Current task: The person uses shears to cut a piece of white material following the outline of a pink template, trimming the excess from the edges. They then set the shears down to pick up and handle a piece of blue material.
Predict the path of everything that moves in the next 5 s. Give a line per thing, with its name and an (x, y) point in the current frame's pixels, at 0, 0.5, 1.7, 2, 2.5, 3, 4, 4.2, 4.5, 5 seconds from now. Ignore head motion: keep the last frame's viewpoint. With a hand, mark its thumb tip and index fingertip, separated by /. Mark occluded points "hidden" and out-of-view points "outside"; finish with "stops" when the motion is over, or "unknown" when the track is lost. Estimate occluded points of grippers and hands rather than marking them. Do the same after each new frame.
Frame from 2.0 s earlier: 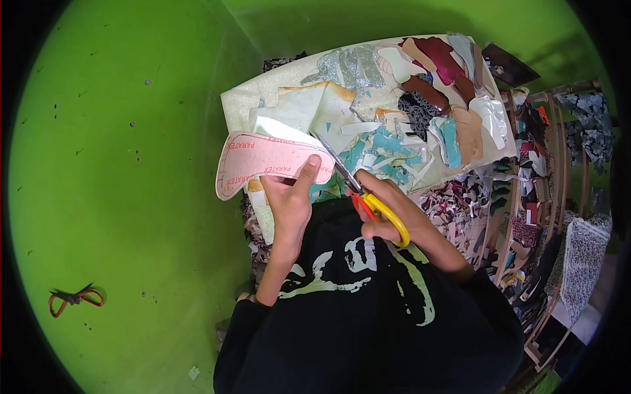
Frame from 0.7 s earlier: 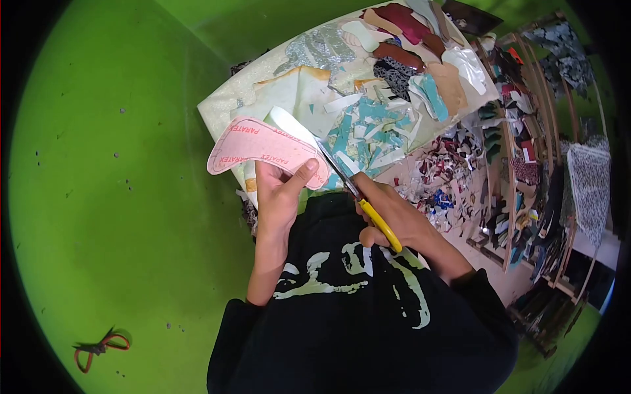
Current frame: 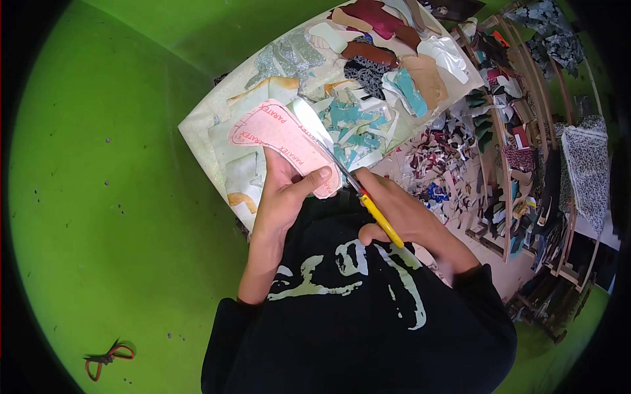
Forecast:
yellow and orange handled shears: (361, 193) (399, 149) (411, 97) (408, 98) (412, 119) (405, 118) (404, 114) (407, 110) (408, 103) (411, 97)
pink template: (288, 141) (336, 100) (344, 105) (353, 96) (338, 84) (354, 80) (354, 85) (363, 82) (369, 84) (374, 86)
small white piece with blue reverse: (304, 128) (351, 89) (349, 88) (356, 81) (336, 67) (352, 64) (354, 73) (363, 77) (370, 82) (375, 84)
left hand: (328, 169)/(290, 124) (375, 126)/(330, 84) (383, 116)/(354, 101) (359, 96)/(345, 88) (334, 79)/(313, 67) (350, 75)/(330, 61) (358, 80)/(345, 72) (368, 79)/(359, 72) (374, 84)/(368, 76) (380, 87)/(372, 77)
right hand: (350, 243)/(362, 185) (397, 194)/(396, 146) (393, 112)/(395, 93) (395, 117)/(396, 97) (417, 156)/(411, 118) (413, 151)/(403, 122) (400, 141)/(402, 105) (399, 134)/(403, 98) (401, 132)/(407, 96) (404, 125)/(409, 89)

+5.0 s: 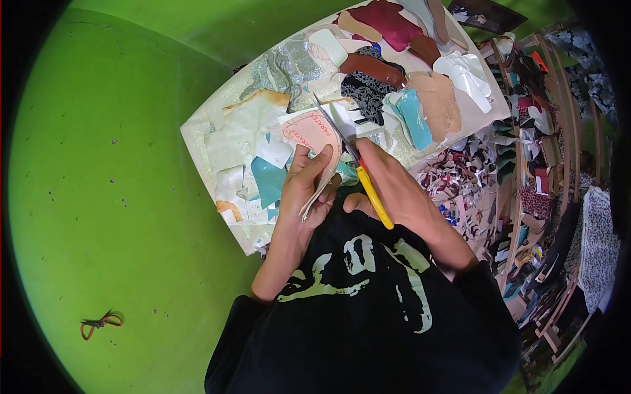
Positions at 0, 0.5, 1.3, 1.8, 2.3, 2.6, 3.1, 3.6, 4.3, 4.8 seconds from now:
yellow and orange handled shears: (359, 165) (363, 164) (376, 164) (386, 157) (399, 170) (406, 172) (408, 176) (406, 177) (418, 187) (421, 192)
pink template: (319, 144) (322, 142) (326, 149) (329, 151) (343, 167) (348, 171) (351, 174) (346, 173) (345, 198) (347, 202)
small white piece with blue reverse: (321, 141) (324, 139) (327, 147) (330, 149) (344, 164) (348, 167) (351, 170) (346, 169) (346, 194) (348, 199)
left hand: (324, 148)/(323, 129) (326, 144)/(324, 128) (332, 150)/(327, 129) (333, 154)/(328, 131) (350, 168)/(346, 135) (355, 175)/(352, 140) (357, 178)/(354, 139) (349, 174)/(347, 140) (356, 192)/(362, 162) (355, 196)/(364, 167)
right hand: (337, 204)/(361, 154) (343, 206)/(358, 149) (354, 210)/(373, 153) (363, 209)/(383, 155) (382, 218)/(404, 163) (392, 231)/(405, 159) (400, 248)/(405, 170) (401, 239)/(406, 174) (416, 253)/(432, 170) (423, 262)/(432, 175)

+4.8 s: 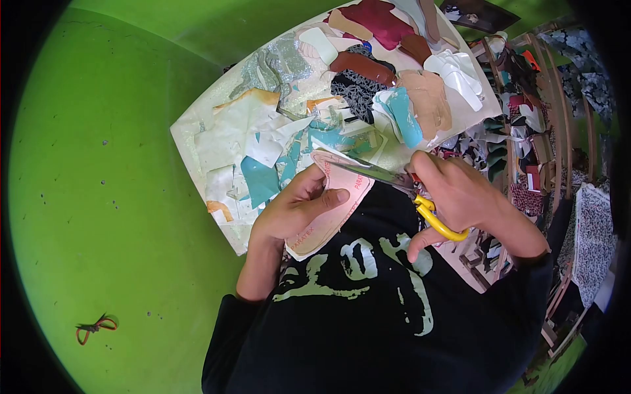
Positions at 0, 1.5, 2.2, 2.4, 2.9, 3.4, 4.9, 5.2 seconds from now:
yellow and orange handled shears: (412, 190) (390, 152) (384, 150) (394, 173) (390, 201) (391, 198) (402, 194) (404, 196)
pink template: (337, 201) (334, 210) (316, 225) (300, 228) (298, 236) (294, 243) (279, 259) (282, 259)
small white piece with blue reverse: (338, 198) (338, 208) (324, 223) (309, 227) (305, 237) (302, 243) (288, 261) (291, 263)
left hand: (345, 195)/(353, 165) (352, 205)/(361, 179) (338, 179)/(334, 167) (325, 184)/(321, 171) (331, 196)/(327, 181) (334, 207)/(328, 186) (329, 229)/(328, 220) (338, 227)/(332, 221)
right hand: (414, 260)/(423, 173) (358, 183)/(382, 149) (345, 185)/(367, 153) (368, 232)/(383, 164) (378, 262)/(393, 186) (391, 267)/(389, 176) (412, 242)/(399, 186) (412, 245)/(403, 189)

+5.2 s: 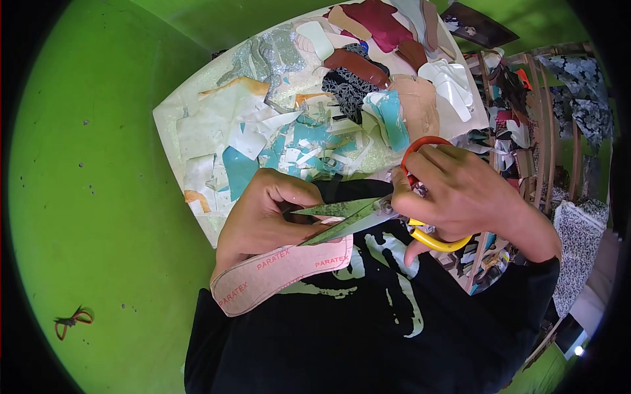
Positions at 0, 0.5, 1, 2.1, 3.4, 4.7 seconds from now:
yellow and orange handled shears: (397, 203) (398, 191) (387, 207) (310, 167) stops
pink template: (282, 268) (291, 247) (289, 246) (236, 190) (232, 169) (232, 169)
small white piece with blue reverse: (282, 267) (290, 246) (290, 246) (222, 206) (272, 192) (392, 120)
left hand: (333, 232)/(326, 225) (318, 214)/(311, 198) (325, 218)/(323, 199) (193, 212)/(194, 207) (250, 157)/(274, 152) (351, 121)/(352, 116)
right hand: (405, 253)/(402, 198) (400, 267)/(399, 165) (393, 274)/(400, 195) (231, 203)/(238, 198) (294, 214)/(302, 194) (407, 161)/(418, 153)

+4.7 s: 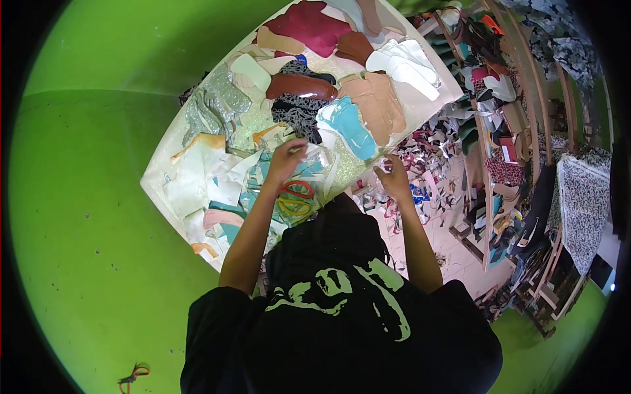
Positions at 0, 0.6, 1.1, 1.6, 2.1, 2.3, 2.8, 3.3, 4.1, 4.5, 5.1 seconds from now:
pink template: (223, 219) (223, 219) (253, 210) (273, 234) (268, 181) (268, 178) (279, 157) (268, 169) (298, 158) stops
large white sheet with orange-stained edge: (202, 175) (202, 175) (202, 175) (202, 175) (202, 175) (198, 173) (220, 176) (222, 176) (218, 179) (215, 187) (214, 192)
left hand: (305, 150)/(306, 143) (225, 248)/(221, 242) (224, 258)/(225, 248) (211, 239)/(213, 233) (202, 222)/(203, 216) (201, 201)/(204, 198) (256, 192)/(260, 190) (259, 191)/(263, 190) (242, 207)/(251, 203) (236, 211)/(254, 208) (236, 204)/(239, 198)
right hand: (376, 168)/(387, 154) (249, 234)/(247, 225) (255, 227)/(257, 221) (271, 247)/(269, 243) (268, 199)/(269, 198) (269, 197)/(269, 195) (271, 180)/(269, 176) (271, 181)/(269, 184) (300, 175)/(301, 183) (293, 213)/(285, 198) (293, 218)/(287, 197)

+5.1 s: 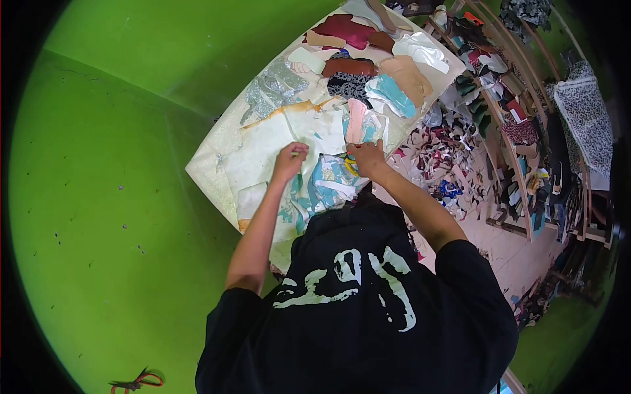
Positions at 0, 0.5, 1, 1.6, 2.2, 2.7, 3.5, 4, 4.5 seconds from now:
yellow and orange handled shears: (352, 161) (379, 153) (372, 149) (335, 145) (324, 145) (320, 144) (317, 142) (316, 137) (315, 137)
large white sheet with orange-stained edge: (281, 146) (292, 145) (285, 138) (271, 138) (267, 132) stops
left hand: (306, 153)/(307, 149) (293, 118)/(286, 103) (258, 115)/(250, 107) (308, 134)/(304, 141) (308, 135)/(302, 128) (305, 134)/(305, 132) stops
right hand: (358, 170)/(352, 150) (377, 167)/(379, 146) (365, 154)/(371, 150) (327, 141)/(333, 155) (318, 145)/(324, 156) (314, 141)/(320, 156) (309, 139)/(318, 150) (309, 134)/(316, 151) (307, 131)/(315, 147)

